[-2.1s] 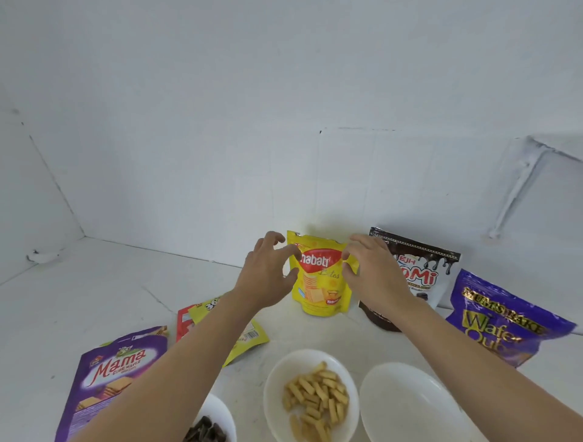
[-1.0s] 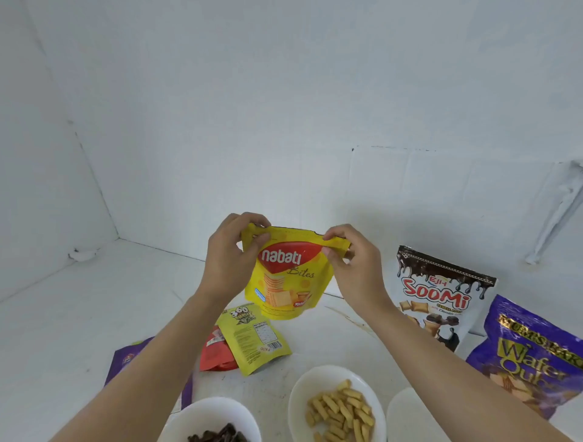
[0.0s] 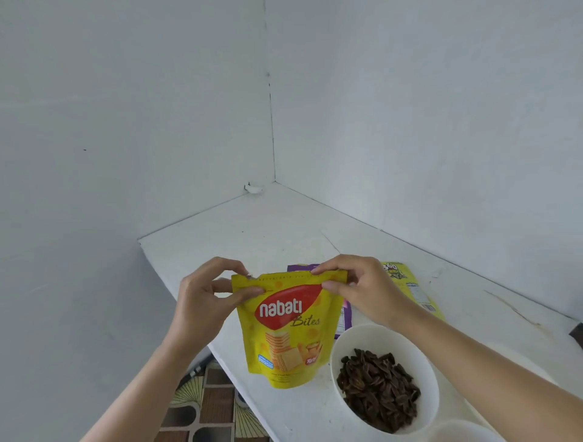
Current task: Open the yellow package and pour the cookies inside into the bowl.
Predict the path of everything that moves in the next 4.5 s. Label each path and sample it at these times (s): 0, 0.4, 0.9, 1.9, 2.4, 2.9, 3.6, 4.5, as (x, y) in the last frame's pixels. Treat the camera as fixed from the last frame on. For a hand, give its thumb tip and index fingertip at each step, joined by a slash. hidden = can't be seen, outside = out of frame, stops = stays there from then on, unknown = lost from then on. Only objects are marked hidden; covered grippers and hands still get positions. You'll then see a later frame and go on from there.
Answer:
yellow Nabati Bites pouch: (286, 326) (291, 331) (294, 332) (301, 329) (296, 329) (296, 329) (307, 345) (302, 342)
left hand: (259, 290)/(246, 276) (259, 292)/(258, 279) (267, 290)/(263, 276) (274, 289)/(278, 288) (270, 287)/(265, 290) (297, 284)/(298, 291) (291, 306)/(303, 306) (259, 286)/(274, 274)
right hand: (324, 282)/(313, 272) (323, 288)/(316, 281) (287, 285)/(272, 275) (277, 288)/(273, 282) (301, 286)/(306, 281) (317, 280)/(313, 275) (310, 299)/(306, 298) (334, 315)/(349, 315)

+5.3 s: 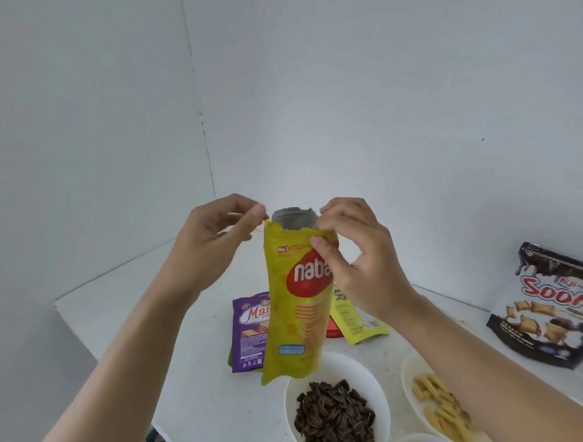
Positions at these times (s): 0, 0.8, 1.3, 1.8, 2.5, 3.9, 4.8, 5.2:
yellow Nabati Bites pouch: (298, 296) (499, 341) outside outside outside outside outside outside
left hand: (263, 206)/(266, 218) (486, 260)/(460, 249) outside outside outside (539, 369)/(544, 353) (543, 344)/(527, 319) (569, 353)/(537, 325)
right hand: (314, 234)/(314, 234) (521, 264)/(509, 261) outside outside outside outside outside outside

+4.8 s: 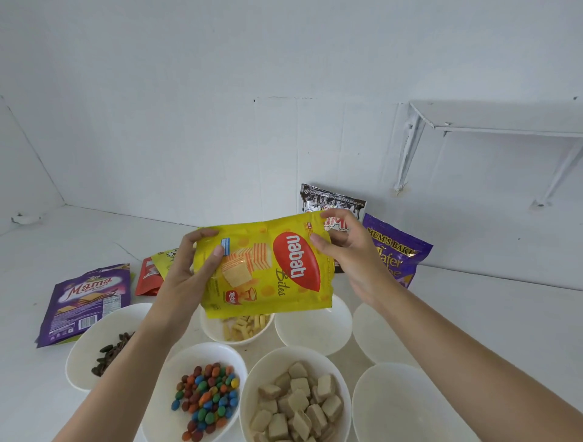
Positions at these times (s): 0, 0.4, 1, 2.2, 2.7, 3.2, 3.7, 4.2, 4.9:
yellow Nabati Bites pouch: (266, 264) (270, 274) (272, 281) (287, 256) (287, 267) (295, 268) (301, 237) (303, 251) (315, 224)
left hand: (217, 247)/(218, 233) (241, 251)/(237, 237) (255, 252)/(254, 237) (292, 227)/(289, 200) (287, 236)/(293, 216) (285, 258)/(300, 217) (284, 223)/(294, 187) (289, 232)/(299, 202) (277, 228)/(286, 194)
right hand: (313, 238)/(320, 222) (312, 261)/(322, 250) (311, 290)/(322, 274) (316, 280)/(331, 266) (316, 292)/(326, 281) (321, 295)/(331, 280) (325, 272)/(337, 257) (324, 283)/(335, 273) (333, 257)/(352, 253)

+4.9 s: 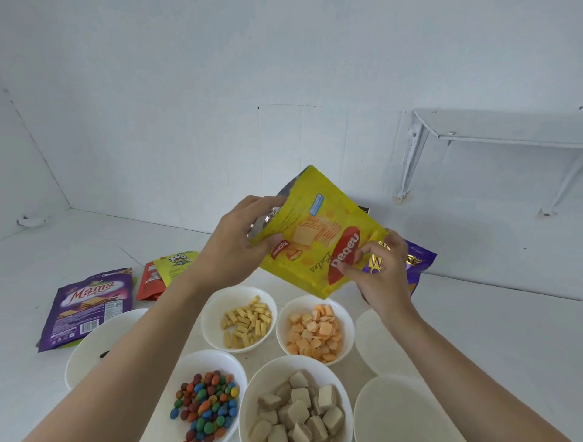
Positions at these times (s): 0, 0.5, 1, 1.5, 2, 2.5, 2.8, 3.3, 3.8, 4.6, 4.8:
yellow Nabati Bites pouch: (317, 232) (323, 250) (316, 283) (314, 276) (305, 281) (251, 226) (222, 211) (103, 242) outside (69, 331) (62, 335)
purple Mama wafer package: (87, 308) (87, 308) (87, 308) (87, 308) (87, 308) (87, 308) (87, 308) (87, 308) (87, 308) (117, 274) (113, 274)
left hand: (279, 236)/(289, 202) (311, 227)/(313, 216) (313, 249)/(313, 225) (300, 252)/(291, 237) (258, 254)/(256, 263) (208, 233)/(202, 228) (166, 229)/(154, 206) (26, 249)/(12, 221) outside (19, 329)/outside (7, 332)/outside
right hand: (335, 265)/(354, 261) (335, 242)/(340, 238) (323, 271)/(338, 274) (342, 240)/(352, 247) (331, 247)/(337, 235) (283, 253)/(283, 227) (252, 231)/(251, 214) (98, 254)/(111, 230) (5, 348)/(19, 326) (84, 312)/(89, 299) (71, 309)/(73, 305)

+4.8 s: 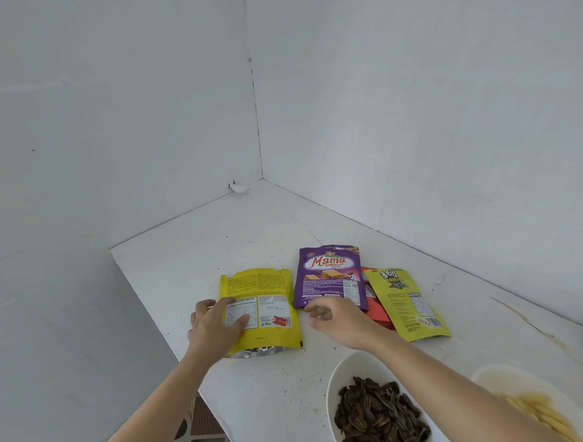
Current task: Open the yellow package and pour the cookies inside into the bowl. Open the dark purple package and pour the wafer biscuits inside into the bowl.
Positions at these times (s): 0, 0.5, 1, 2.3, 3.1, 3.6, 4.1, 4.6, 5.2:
yellow Nabati Bites pouch: (260, 311) outside stops
dark purple Wafer Qube pouch: outside outside outside outside (334, 291) (269, 336) (273, 346) (275, 356) (279, 370)
purple Mama wafer package: (330, 277) (344, 315) stops
left hand: (247, 313)/(235, 299) (391, 290)/(393, 296) outside outside (367, 263)/(349, 240) (242, 327)/(235, 315) (239, 341)/(237, 322) (233, 340)/(235, 331) (245, 362)/(249, 358)
right hand: (309, 317)/(304, 308) (465, 288)/(456, 293) outside outside (458, 264)/(462, 232) (305, 311)/(296, 295) (302, 329)/(303, 313) (260, 349)/(243, 332) (259, 347)/(260, 351)

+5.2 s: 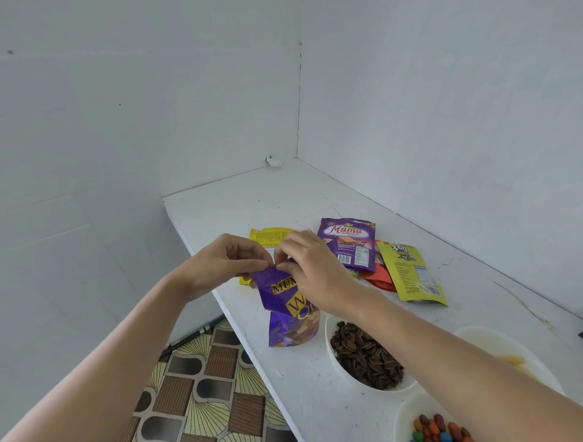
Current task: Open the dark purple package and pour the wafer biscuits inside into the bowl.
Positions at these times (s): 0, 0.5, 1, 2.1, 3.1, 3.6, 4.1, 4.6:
dark purple Wafer Qube pouch: (290, 303) (301, 311) (302, 307) (300, 314) (296, 309) (297, 317) (298, 317) (299, 307)
left hand: (268, 264)/(271, 267) (283, 271)/(290, 266) (280, 276)/(289, 275) (277, 281)/(293, 279) (289, 267)/(301, 265) (290, 264)/(306, 263) (300, 260)/(311, 261) (289, 264)/(310, 256)
right hand: (279, 262)/(280, 264) (290, 267)/(293, 267) (295, 269)/(294, 266) (291, 276)/(294, 275) (296, 268)/(305, 259) (301, 272)/(312, 267) (307, 279)/(319, 278) (313, 287)/(311, 276)

